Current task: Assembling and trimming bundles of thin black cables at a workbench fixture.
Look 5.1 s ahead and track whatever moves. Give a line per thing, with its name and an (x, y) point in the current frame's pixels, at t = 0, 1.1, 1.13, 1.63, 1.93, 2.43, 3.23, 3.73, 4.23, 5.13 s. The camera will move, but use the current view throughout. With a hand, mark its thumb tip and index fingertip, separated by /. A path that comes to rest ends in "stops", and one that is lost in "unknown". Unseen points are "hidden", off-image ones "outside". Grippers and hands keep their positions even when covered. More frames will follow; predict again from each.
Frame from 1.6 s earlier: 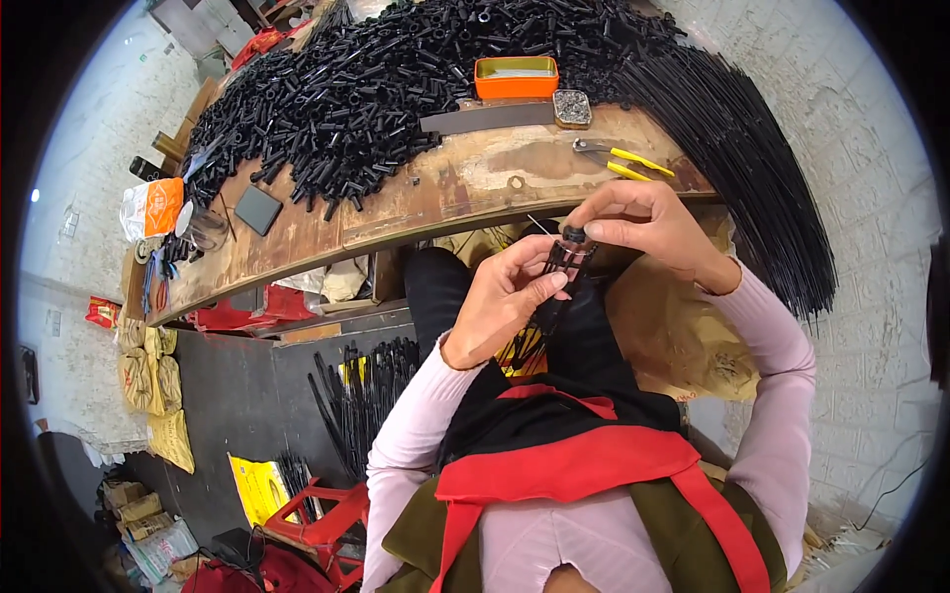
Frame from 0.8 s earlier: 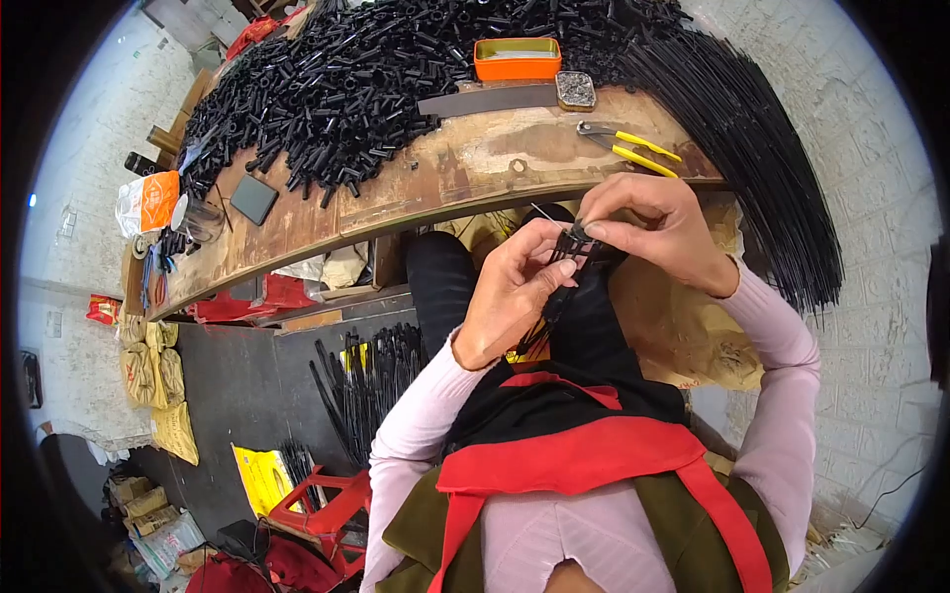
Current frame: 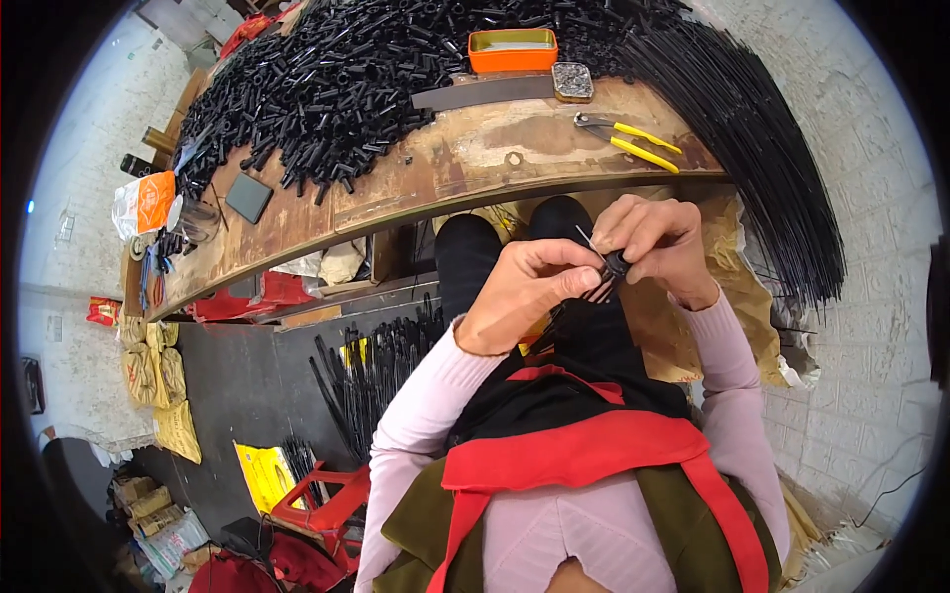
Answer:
black rib bundle with plastic hub: (604, 277) (461, 250) (461, 250) (445, 237) (453, 197) (478, 209) (483, 278) (474, 284) (491, 297) (530, 280)
yellow-handled cutting pliers: (626, 138) (626, 138) (626, 138) (626, 138) (626, 138) (629, 130) (579, 276) (573, 280) (562, 281) (615, 287)
left hand: (592, 272)/(598, 269) (474, 236)/(446, 209) (472, 237)/(448, 211) (455, 221)/(451, 211) (464, 188)/(466, 177) (500, 201)/(496, 211) (510, 259)/(496, 264) (503, 277)/(494, 273) (526, 299)/(531, 254) (566, 297)/(569, 254)
right hand: (618, 282)/(628, 257) (480, 285)/(487, 272) (479, 285)/(485, 272) (489, 283)/(490, 276) (555, 224)/(556, 219) (636, 157)/(638, 139) (607, 273)/(571, 227) (597, 281)/(566, 235) (579, 271)/(551, 229) (637, 317)/(621, 284)

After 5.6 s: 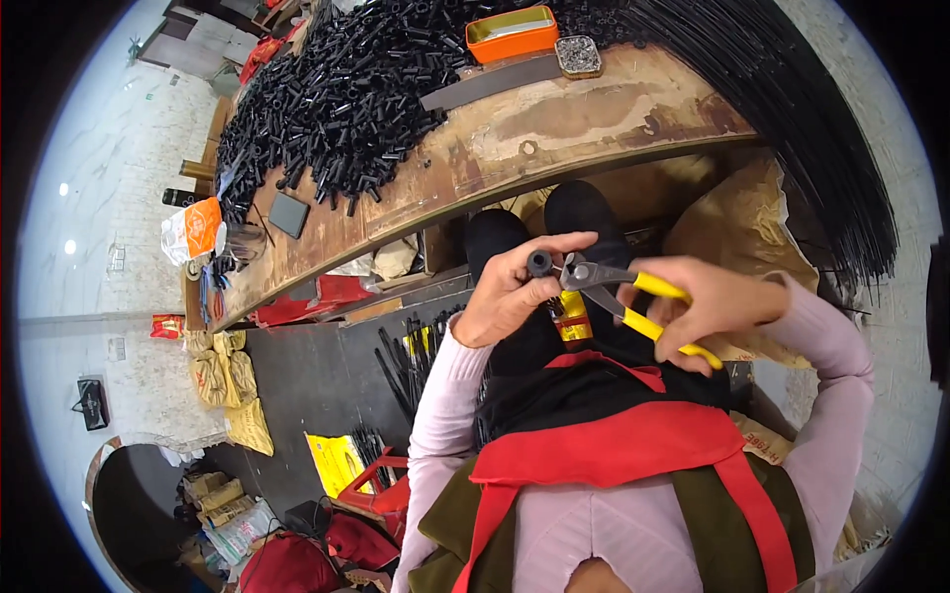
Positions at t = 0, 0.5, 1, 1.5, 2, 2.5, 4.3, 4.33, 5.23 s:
black rib bundle with plastic hub: (543, 273) (543, 276) (533, 264) (496, 253) (503, 207) (510, 256) (557, 252) (556, 252) (530, 244)
yellow-handled cutting pliers: (629, 298) (623, 312) (611, 272) (594, 249) (582, 63) (612, 5) (626, 183) (625, 183) (626, 253)
left hand: (572, 279)/(587, 239) (555, 294)/(577, 256) (551, 268)/(553, 258) (507, 244)/(515, 224) (503, 197)/(530, 176) (515, 255)/(543, 211) (532, 237)/(577, 192) (533, 237)/(577, 193) (491, 222)/(568, 237)
right hand: (661, 338)/(637, 320) (643, 354)/(627, 352) (618, 286)/(626, 301) (590, 255)/(607, 245) (599, 58)/(590, 52) (588, 25)/(592, 31) (581, 229)/(571, 234) (581, 229)/(571, 234) (626, 278)/(613, 260)

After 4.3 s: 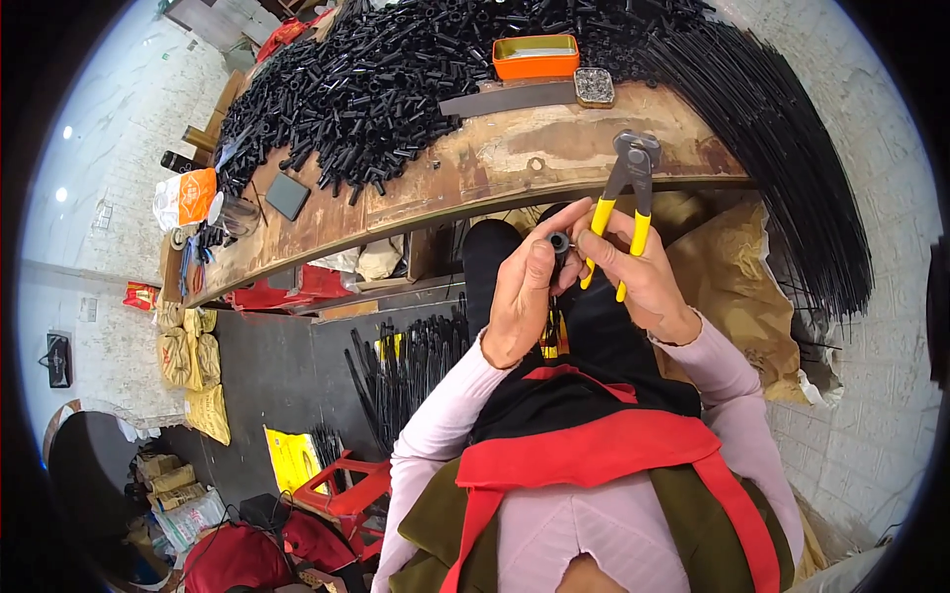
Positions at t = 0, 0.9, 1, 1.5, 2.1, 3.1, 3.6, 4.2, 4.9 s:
black rib bundle with plastic hub: (557, 258) (535, 247) (536, 252) (528, 268) (496, 271) (415, 352) hidden hidden hidden
yellow-handled cutting pliers: (623, 205) (607, 271) (606, 279) (607, 300) (602, 273) (651, 145) (681, 147) stops
left hand: (541, 240)/(580, 209) (506, 220)/(567, 247) (507, 221)/(568, 250) (498, 242)/(546, 271) (465, 247)/(534, 235) (423, 346)/(420, 338) (504, 274)/(513, 260) (560, 321)/(576, 308) (584, 163)/(630, 174)
right hand: (585, 237)/(573, 243) (617, 290)/(605, 274) (610, 293)/(588, 259) (606, 304)/(610, 322) (602, 293)/(596, 266) (684, 149)/(689, 144) (758, 148)/(764, 142) (765, 112)/(773, 121) outside

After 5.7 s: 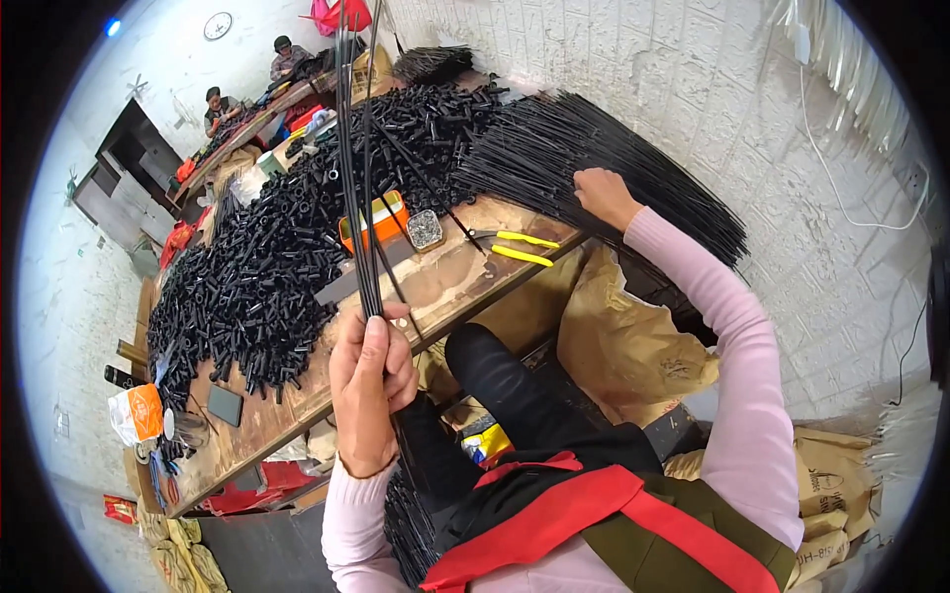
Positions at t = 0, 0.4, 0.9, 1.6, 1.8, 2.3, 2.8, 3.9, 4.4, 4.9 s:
bundle of thin black ribs: (368, 282) (358, 280) (349, 278) (333, 332) (337, 349) (357, 347) (391, 350) (340, 296) (347, 303) (345, 320)
right hand: (580, 191)/(585, 190) (575, 195)/(575, 189) (455, 112)/(465, 122) (253, 186)/(245, 212) (263, 232)/(252, 250) (308, 313)/(302, 318) (412, 409)/(402, 408) (381, 212)/(380, 211) (367, 240)/(350, 235) (387, 294)/(335, 293)

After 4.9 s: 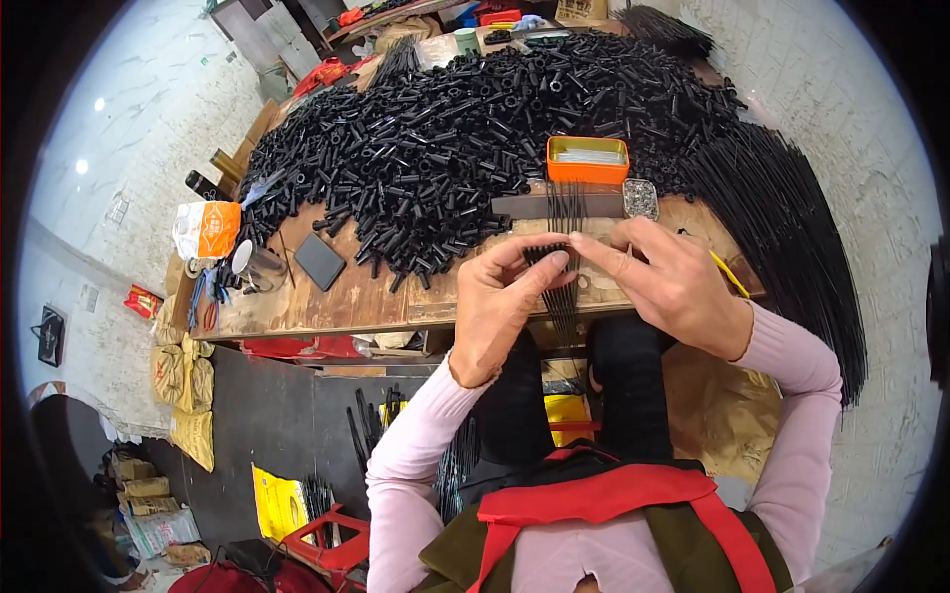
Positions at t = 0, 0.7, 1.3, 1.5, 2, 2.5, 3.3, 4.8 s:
bundle of thin black ribs: (561, 267) (557, 265) (566, 260) (567, 263) (566, 274) (568, 276) (567, 275) (569, 318)
thin silver wire: (582, 242) (588, 243) (572, 259) (577, 283) (582, 373) (576, 373) (575, 369) (535, 486)
left hand: (558, 258)/(562, 238) (555, 259)/(563, 238) (570, 322)/(585, 266) (576, 330)/(590, 274) (548, 306)/(589, 268) (548, 313)/(586, 268) (552, 314)/(586, 267) (547, 323)/(590, 286)
right hand: (625, 269)/(582, 239) (644, 265)/(622, 228) (627, 193)/(616, 178) (599, 166)/(594, 161) (592, 157)/(582, 151) (607, 201)/(591, 186) (602, 198)/(587, 187) (592, 154)/(590, 152)

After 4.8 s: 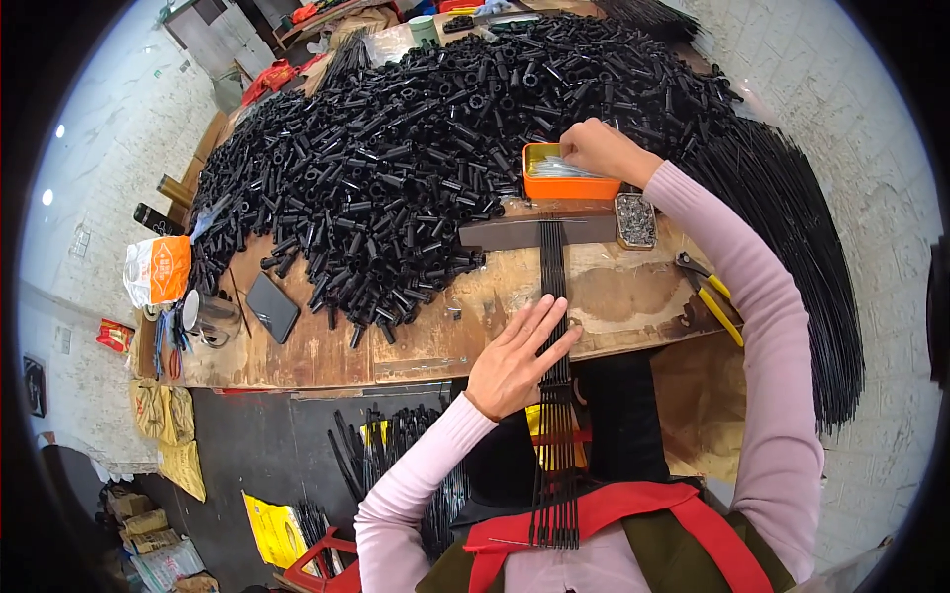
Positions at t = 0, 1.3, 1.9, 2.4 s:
thin silver wire: (561, 162) (547, 215) (537, 218) (534, 218)
right hand: (573, 159)/(569, 157) (591, 220)/(571, 207) (564, 215)/(561, 208) (572, 210)/(565, 202)

